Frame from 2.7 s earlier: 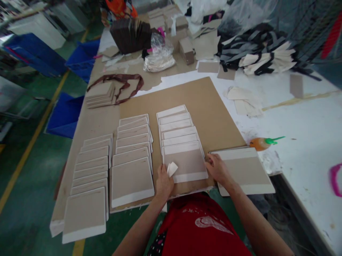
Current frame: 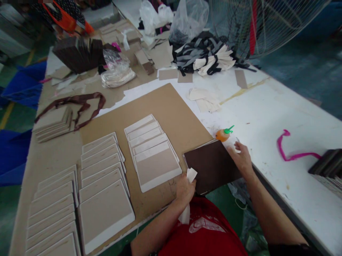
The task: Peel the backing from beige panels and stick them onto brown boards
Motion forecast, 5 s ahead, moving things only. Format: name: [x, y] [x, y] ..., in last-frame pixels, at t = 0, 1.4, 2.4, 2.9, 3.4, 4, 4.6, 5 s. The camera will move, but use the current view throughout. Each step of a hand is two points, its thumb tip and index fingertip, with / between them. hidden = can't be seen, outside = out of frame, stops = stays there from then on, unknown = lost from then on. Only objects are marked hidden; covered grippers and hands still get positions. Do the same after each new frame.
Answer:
beige panel with brown back: [158, 166] [158, 166] [159, 166] [156, 170] [209, 168] [212, 165] [213, 166] [217, 163]
beige panel with brown back: [150, 144] [150, 144] [150, 144] [150, 144] [150, 144] [150, 144] [150, 144] [154, 158]
bunch of white strips: [191, 176] [192, 175] [147, 179] [130, 184] [156, 180] [188, 176] [179, 179] [143, 175]
left hand: [194, 181]/[190, 175] [193, 178]/[191, 175] [144, 186]/[141, 178] [136, 184]/[137, 181] unknown
right hand: [227, 147]/[233, 142] [221, 150]/[222, 147] [173, 167]/[175, 159] [171, 161]/[173, 159] [227, 159]/[228, 156] [229, 156]/[230, 153] [208, 153]/[212, 147] [170, 156]/[173, 150]

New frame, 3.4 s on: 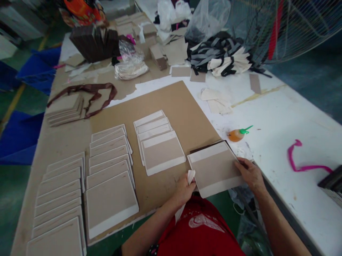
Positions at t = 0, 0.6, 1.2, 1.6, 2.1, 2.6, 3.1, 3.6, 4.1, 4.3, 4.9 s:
beige panel with brown back: [215, 169] [218, 167] [220, 168] [223, 165] [223, 165] [223, 165] [223, 165] hidden hidden hidden hidden
beige panel with brown back: [163, 153] [163, 153] [163, 153] [162, 154] [131, 159] [162, 165] [222, 173] [218, 167] [214, 169] stops
beige panel with brown back: [155, 132] [155, 132] [155, 132] [155, 132] [155, 132] [155, 132] [155, 132] [155, 132] [155, 132] [160, 144] [157, 142]
bunch of white strips: [164, 175] [196, 174] [187, 177] [150, 168] [144, 169] [132, 178] [187, 168] [191, 165] [161, 161] [150, 158] [143, 160]
right hand: [236, 163]/[236, 160] [238, 160]/[238, 157] [218, 154]/[222, 149] [178, 153]/[181, 148] [153, 172]/[154, 173] [188, 165]/[192, 146] [231, 154]/[235, 148] [222, 145]/[225, 141] [200, 146]/[200, 141] [181, 149]/[181, 145] [170, 140]/[173, 143]

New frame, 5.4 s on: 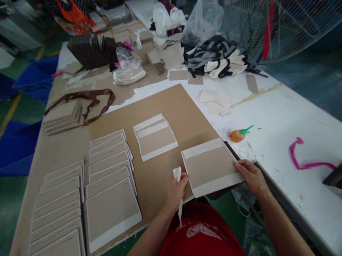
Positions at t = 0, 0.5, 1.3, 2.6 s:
beige panel with brown back: [212, 167] [223, 169] [225, 167] [225, 167]
beige panel with brown back: [157, 140] [157, 140] [156, 140] [222, 177]
bunch of white strips: [177, 175] [196, 175] [149, 157] [188, 175]
left hand: [188, 176]/[186, 177] [202, 180]/[201, 181] [146, 163]/[146, 156] [198, 178]/[196, 179]
right hand: [236, 164]/[237, 165] [245, 165]/[245, 167] [174, 144]/[176, 140] [238, 165]/[238, 160]

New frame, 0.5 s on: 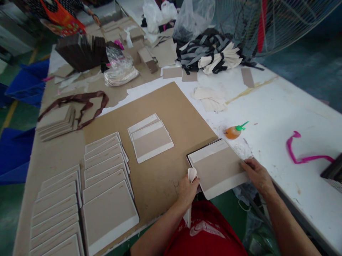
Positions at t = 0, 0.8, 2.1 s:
beige panel with brown back: [152, 142] [150, 142] [216, 176]
bunch of white strips: [192, 175] [144, 159] [183, 176]
left hand: [197, 179]/[196, 180] [140, 165]/[141, 158] [193, 178]/[192, 179]
right hand: [241, 162]/[241, 164] [169, 144]/[171, 139] [233, 163]/[234, 158]

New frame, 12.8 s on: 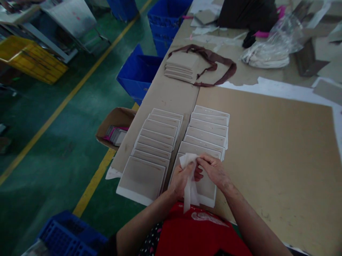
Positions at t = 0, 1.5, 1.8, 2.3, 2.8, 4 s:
bunch of white strips: [189, 169] [183, 174] [187, 175] [185, 172] stops
single white strip: hidden [216, 165] [191, 164] [187, 163] [192, 162] [199, 161]
left hand: [195, 163]/[198, 167] [183, 177]/[185, 176] [183, 173]/[187, 171] [179, 172]/[183, 167] [179, 172]/[182, 161] [177, 170]/[183, 159]
right hand: [198, 158]/[197, 165] [216, 161]/[216, 164] [191, 161]/[193, 166] [187, 160]/[189, 163] [193, 164]/[193, 162] [213, 165]/[215, 170]

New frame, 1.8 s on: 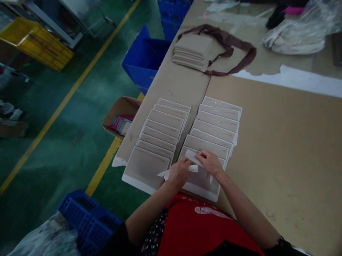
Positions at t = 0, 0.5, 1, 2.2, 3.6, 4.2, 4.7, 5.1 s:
bunch of white strips: [191, 169] [189, 165] [189, 163] [189, 164] [189, 164] [197, 161] stops
single white strip: [197, 159] [192, 157] [197, 156] [204, 156] [189, 150] stops
left hand: [187, 167]/[192, 165] [183, 165]/[187, 160] [183, 165]/[187, 154] [181, 163]/[187, 153] [199, 163]/[198, 164] [211, 164]/[206, 160] [206, 157]/[202, 155] [209, 161]/[203, 158]
right hand: [196, 155]/[197, 160] [192, 153]/[193, 157] [198, 159]/[198, 156] [219, 160]/[220, 166] [207, 160]/[207, 158] [202, 154]/[205, 162] [206, 154]/[205, 155] [209, 153]/[207, 154]

